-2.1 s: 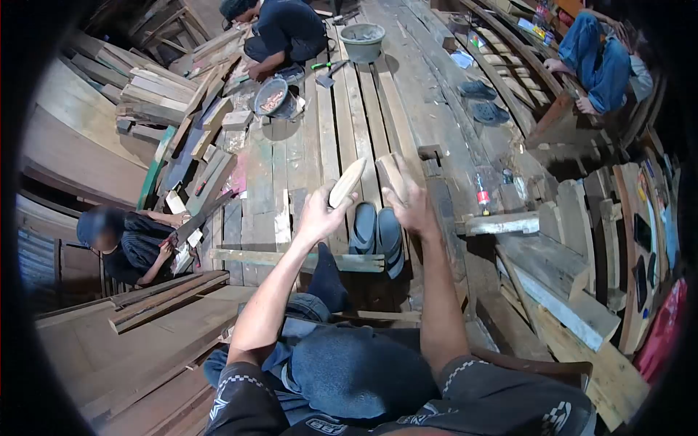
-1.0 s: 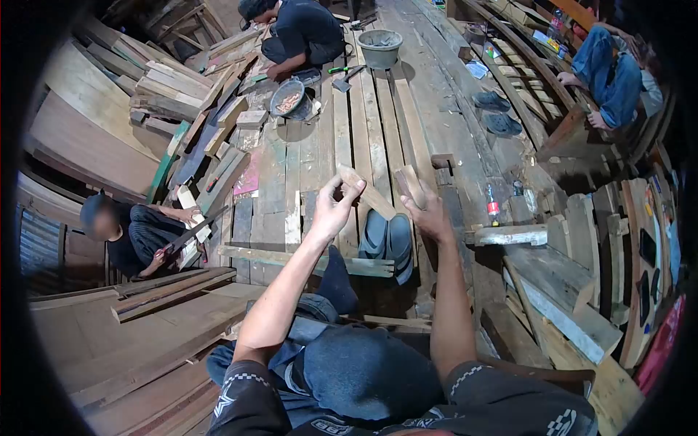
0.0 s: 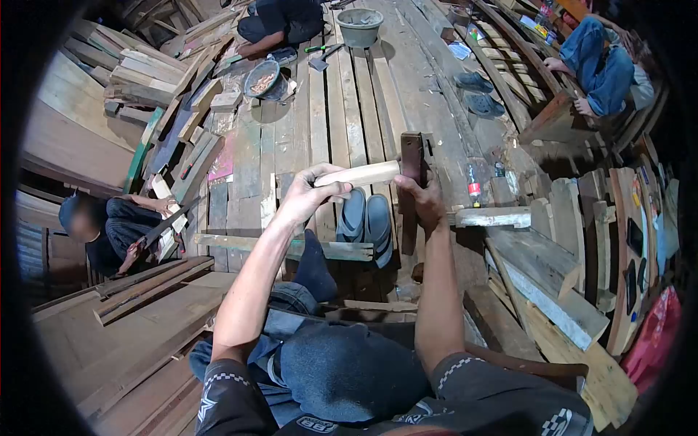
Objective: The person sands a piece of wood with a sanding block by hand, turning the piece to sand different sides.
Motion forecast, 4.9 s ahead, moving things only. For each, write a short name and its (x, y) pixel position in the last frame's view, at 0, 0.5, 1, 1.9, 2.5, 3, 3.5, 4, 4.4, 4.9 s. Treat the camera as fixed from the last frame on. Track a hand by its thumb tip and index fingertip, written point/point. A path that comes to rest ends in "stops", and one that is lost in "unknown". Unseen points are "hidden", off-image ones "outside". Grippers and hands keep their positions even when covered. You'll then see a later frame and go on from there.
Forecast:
pale wood piece: (358, 175) (358, 183) (360, 191) (364, 185) (365, 182) (367, 184) (359, 180) (346, 184) (351, 183) (360, 176)
brown sanding block: (411, 160) (402, 166) (393, 170) (408, 164) (410, 161) (410, 162) (397, 161) (366, 173) (377, 170) (360, 181)
left hand: (346, 186)/(347, 176) (357, 197)/(346, 188) (368, 205)/(346, 200) (364, 194)/(359, 189) (365, 198)/(361, 177) (364, 200)/(363, 178) (362, 200)/(350, 193) (348, 200)/(341, 179) (348, 202)/(345, 182) (358, 199)/(354, 177)
right hand: (397, 174)/(398, 169) (389, 188)/(393, 178) (381, 198)/(378, 172) (396, 184)/(396, 181) (394, 180)/(394, 172) (396, 178)/(398, 166) (382, 180)/(387, 164) (362, 186)/(376, 152) (363, 185)/(375, 148) (355, 199)/(362, 157)

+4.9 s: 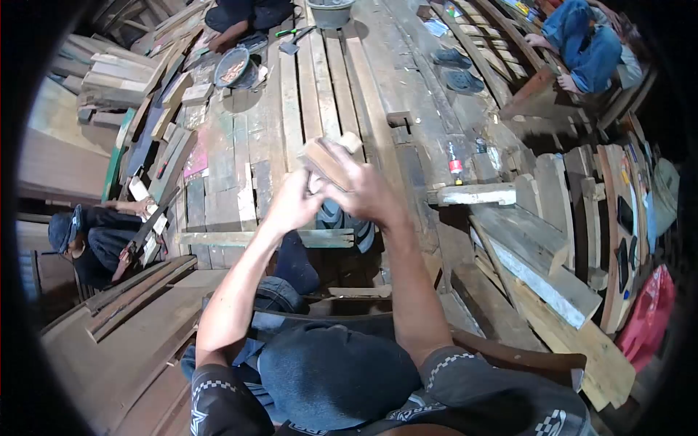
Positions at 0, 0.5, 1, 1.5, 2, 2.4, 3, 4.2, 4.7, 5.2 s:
pale wood piece: (330, 161) (327, 165) (311, 160) (315, 153) (316, 157) (320, 158) (315, 159) (317, 164) (318, 164) (328, 157)
brown sanding block: (329, 167) (361, 144) (340, 144) (394, 135) (354, 144) (363, 140) (348, 154) (350, 143) (346, 144) (363, 136)
left hand: (329, 186)/(324, 163) (320, 192)/(314, 170) (309, 182)/(305, 168) (316, 174)/(313, 168) (318, 176)/(319, 172) (326, 176)/(322, 175) (313, 168)/(322, 175) (320, 177)/(322, 162) (321, 177)/(321, 163) (325, 180)/(323, 162)
right hand: (326, 187)/(330, 141) (350, 158)/(361, 123) (334, 160)/(350, 117) (385, 149)/(378, 152) (353, 164)/(371, 136) (356, 158)/(370, 153) (345, 175)/(355, 153) (344, 171)/(355, 152) (340, 171)/(351, 145) (352, 165)/(369, 144)

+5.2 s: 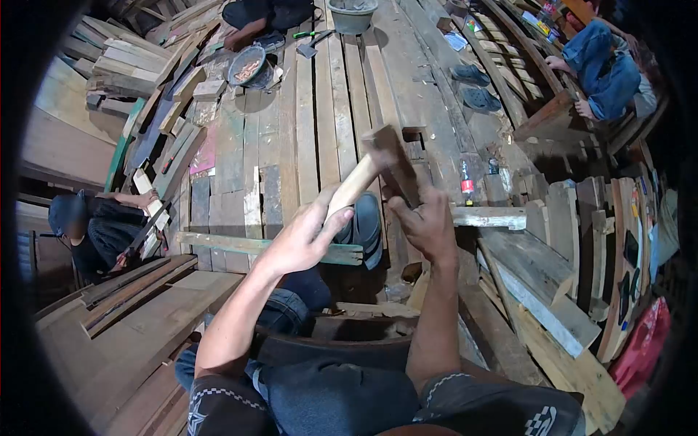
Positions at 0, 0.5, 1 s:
pale wood piece: (353, 185) (337, 192) (349, 186)
brown sanding block: (394, 166) (357, 184) (383, 166)
right hand: (381, 199)/(397, 173) (355, 215)/(375, 184) (375, 201)/(389, 171)

